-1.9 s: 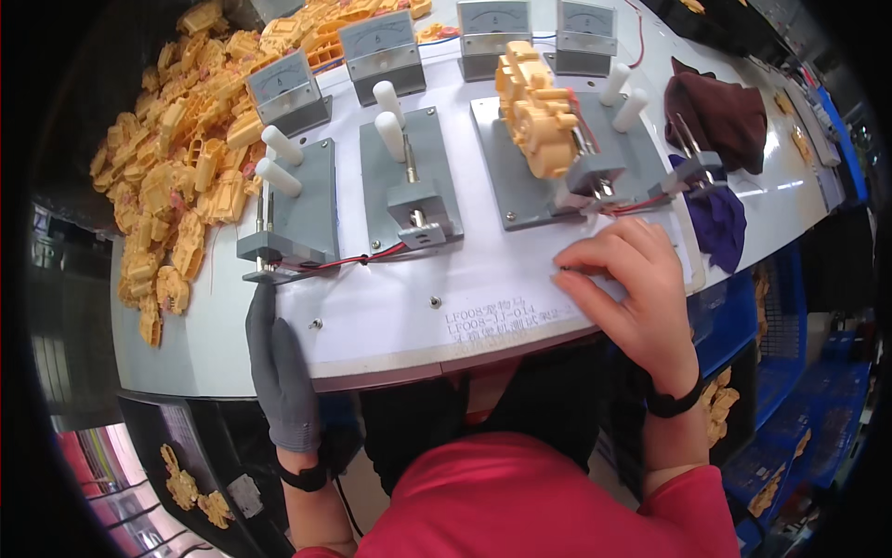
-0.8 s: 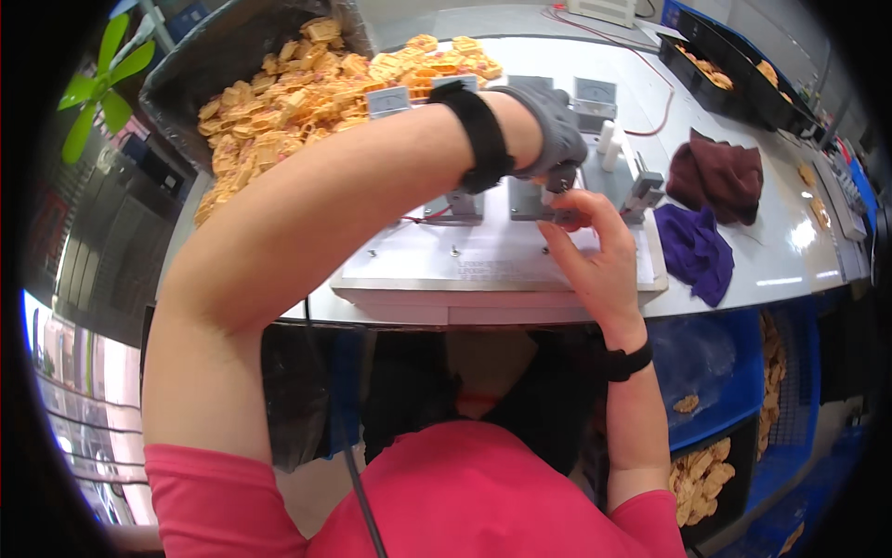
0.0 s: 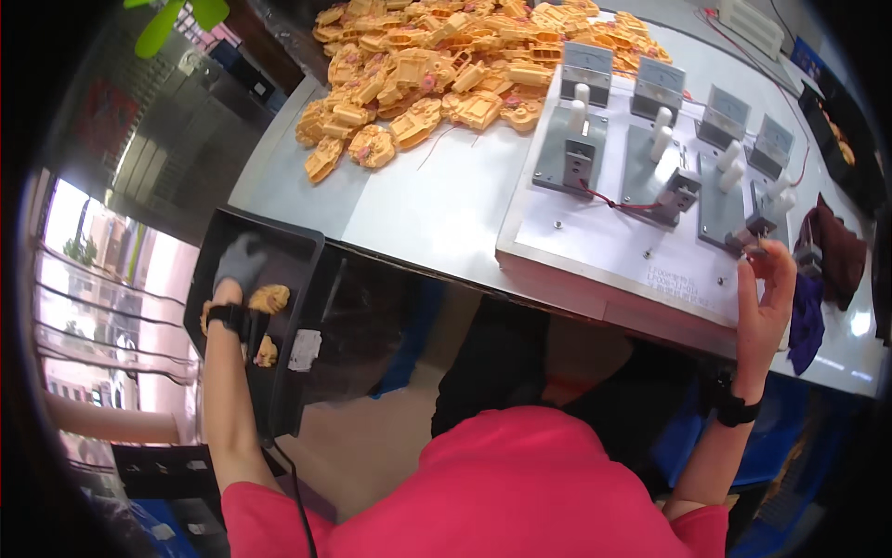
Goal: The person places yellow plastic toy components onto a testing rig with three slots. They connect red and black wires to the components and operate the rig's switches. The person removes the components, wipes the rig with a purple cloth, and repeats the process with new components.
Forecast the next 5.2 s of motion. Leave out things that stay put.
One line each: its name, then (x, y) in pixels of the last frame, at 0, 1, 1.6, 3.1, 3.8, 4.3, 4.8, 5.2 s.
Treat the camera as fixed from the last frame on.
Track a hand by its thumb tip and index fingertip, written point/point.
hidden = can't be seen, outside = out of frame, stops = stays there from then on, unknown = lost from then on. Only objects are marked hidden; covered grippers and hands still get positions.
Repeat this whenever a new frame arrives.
yellow plastic toy gearbox: (415, 123) (383, 164) (470, 144) (535, 85) (577, 113) stops
yellow plastic toy gearbox: hidden hidden hidden hidden hidden (482, 110) (485, 145) (445, 152)
left hand: (266, 248)/(258, 233) (362, 174)/(368, 152) (422, 152)/(468, 139) (506, 99)/(533, 73) (508, 117)/(546, 60) (468, 146)/(469, 97) (475, 171)/(479, 124) (412, 143)/(434, 139)
right hand: (743, 268)/(764, 242) (749, 278)/(771, 247) (583, 237)/(607, 177) (558, 220)/(569, 187) (582, 213)/(601, 183) (577, 222)/(584, 206) stops

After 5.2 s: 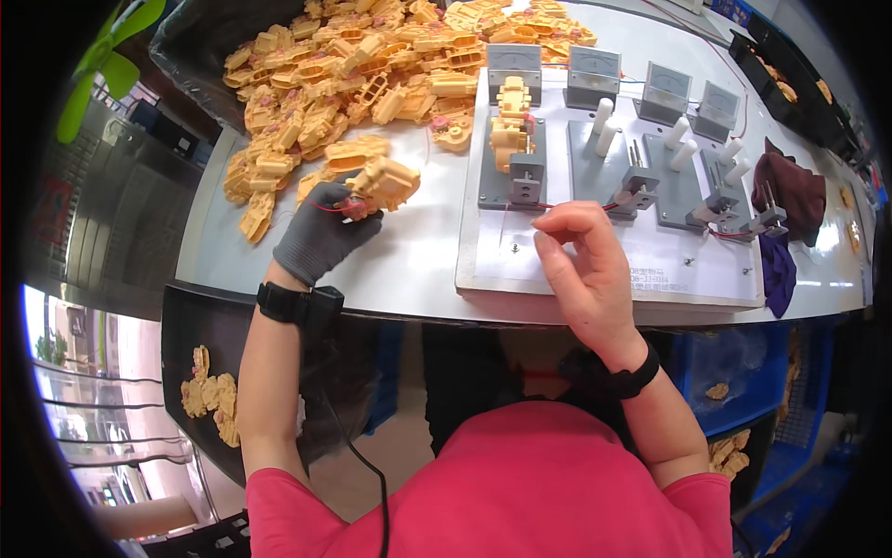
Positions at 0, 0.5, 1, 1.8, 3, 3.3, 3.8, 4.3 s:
yellow plastic toy gearbox: (379, 187) (361, 192) (360, 195) (399, 222) (460, 146) (518, 89) (600, 119) (610, 131)
grey sliding clamp plunger: (637, 194) (637, 194) (637, 194) (637, 194) (634, 201) (630, 216) (630, 215) (636, 194)
left hand: (343, 186)/(364, 174) (322, 202)/(364, 195) (326, 210)/(360, 201) (343, 212)/(407, 213) (403, 152)/(461, 140) (456, 66)/(524, 81) (634, 125)/(617, 84) (594, 107)/(585, 71)
right hand: (539, 242)/(541, 226) (656, 237)/(669, 213) (462, 401)/(450, 385) (691, 229)/(698, 192) (634, 236)/(637, 196) (625, 248)/(629, 216) (628, 249)/(630, 211) (648, 224)/(654, 203)

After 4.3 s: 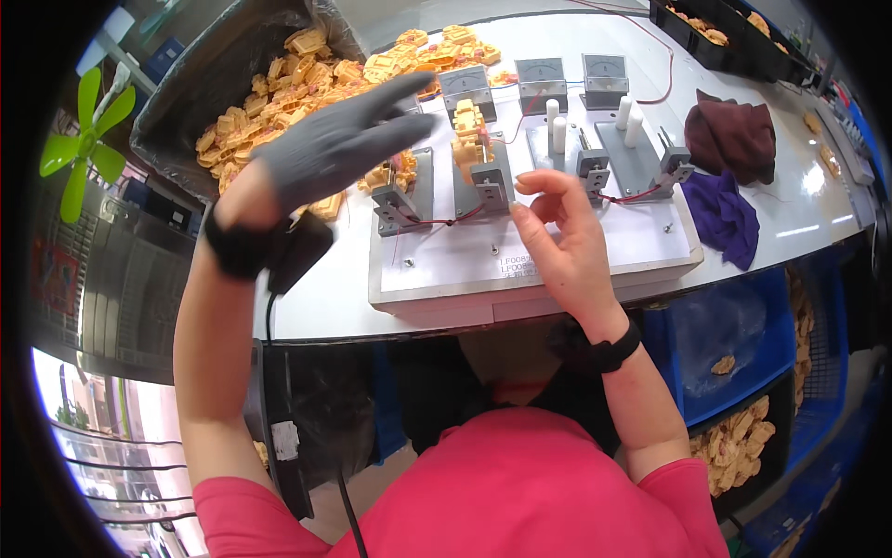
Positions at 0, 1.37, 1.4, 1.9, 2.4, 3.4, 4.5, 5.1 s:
yellow plastic toy gearbox: (325, 205) (346, 223) (346, 224) (351, 242) (357, 279) (299, 288) (468, 95) (534, 89)
left hand: (423, 131)/(430, 98) (350, 247)/(338, 208) (349, 248)/(338, 210) (351, 263)/(341, 229) (360, 306)/(341, 266) (299, 315)/(310, 293) (428, 70)/(467, 89) (555, 82)/(521, 69)
right hand: (514, 214)/(519, 193) (511, 221)/(503, 216) (510, 224)/(502, 218) (497, 252)/(499, 244) (483, 167)/(481, 133) (647, 182)/(649, 140) (588, 218)/(592, 174) (585, 226)/(590, 193)

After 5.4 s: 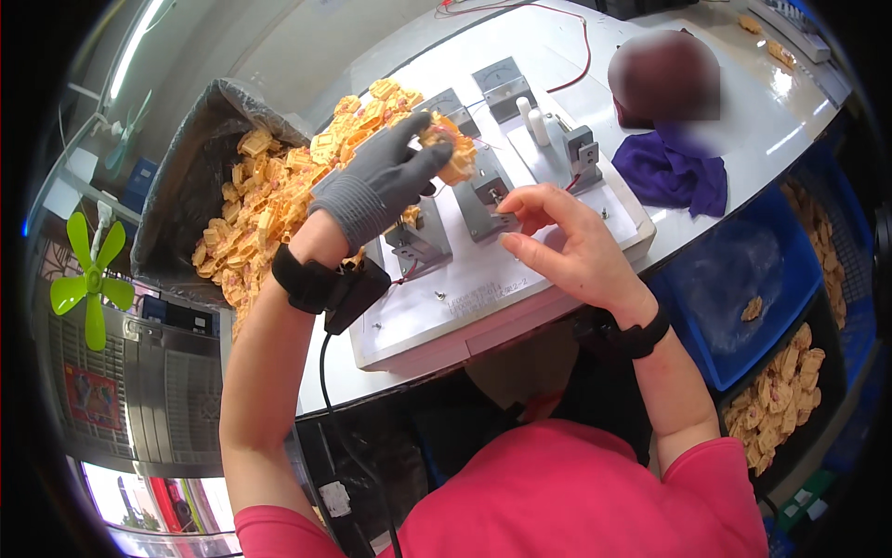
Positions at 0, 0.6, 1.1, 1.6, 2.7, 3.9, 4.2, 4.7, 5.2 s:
yellow plastic toy gearbox: (446, 146) (460, 164) stops
left hand: (450, 145)/(430, 122) (346, 252)/(331, 192) (357, 357)/(348, 339) (370, 341)/(361, 322) (374, 341)/(364, 324) (375, 337)/(365, 321) (372, 340)/(362, 321) (325, 366)/(318, 346) (287, 435)/(260, 403)
right hand: (509, 245)/(506, 210) (520, 231)/(523, 219) (533, 255)/(539, 244) (539, 252)/(544, 243) (543, 248)/(540, 238) (550, 243)/(548, 235) (543, 246)/(540, 238) stops

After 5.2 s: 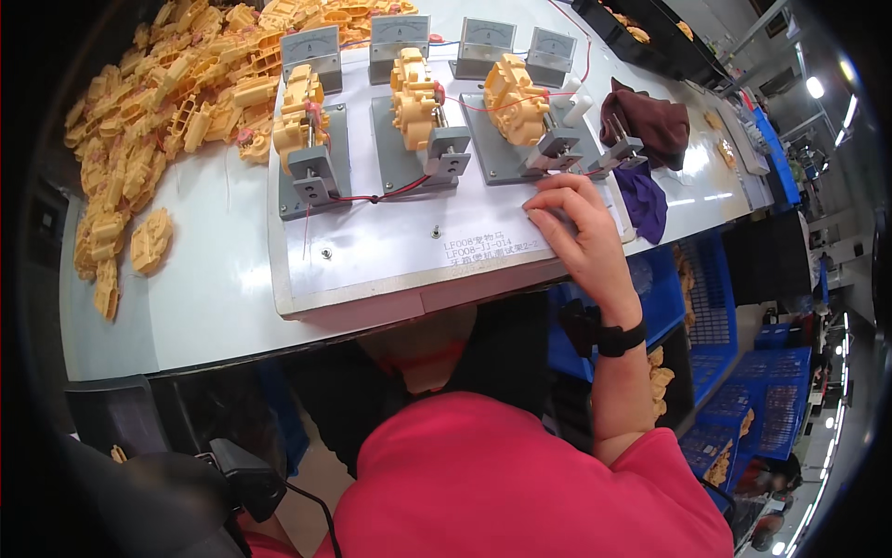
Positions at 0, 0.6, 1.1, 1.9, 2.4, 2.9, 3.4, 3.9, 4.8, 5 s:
left hand: (171, 430)/(121, 370) (185, 432)/(128, 374) (189, 458)/(123, 407) (163, 388)/(104, 340) (135, 364)/(78, 310) unknown
right hand: (538, 217)/(538, 208) (538, 223)/(539, 215) (535, 219)/(536, 211) (546, 235)/(552, 213) unknown

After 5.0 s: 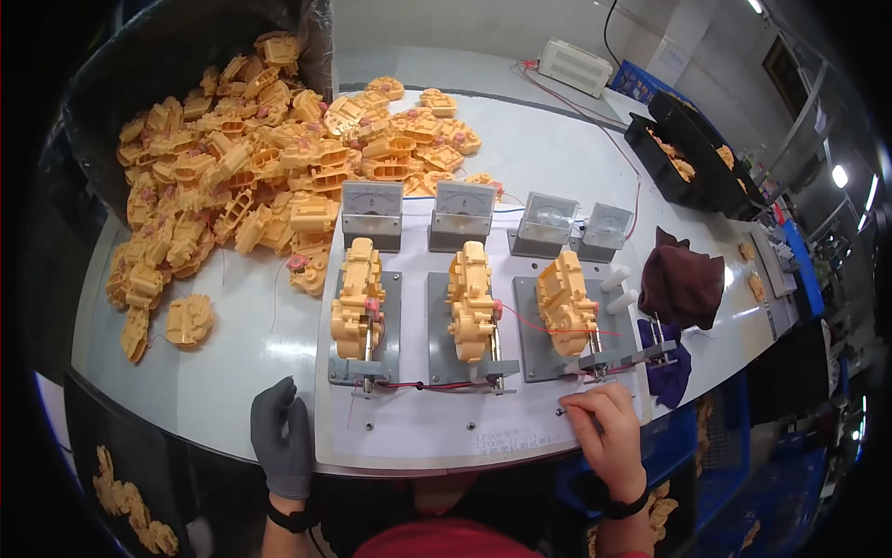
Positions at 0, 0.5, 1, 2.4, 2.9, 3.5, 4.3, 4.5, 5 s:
left hand: (293, 406)/(286, 382) (294, 403)/(290, 382) (295, 401)/(292, 381) (300, 407)/(296, 390) (353, 423)/(348, 411) (337, 425)/(331, 402) (340, 429)/(331, 410) (341, 431)/(333, 413) (336, 432)/(334, 423)
right hand: (571, 412)/(569, 403) (564, 414)/(565, 404) (569, 412)/(566, 404) (479, 421)/(480, 414) (465, 422)/(469, 414) (457, 430)/(460, 418) (468, 443)/(465, 425) (467, 442)/(464, 425) (460, 432)/(463, 421)

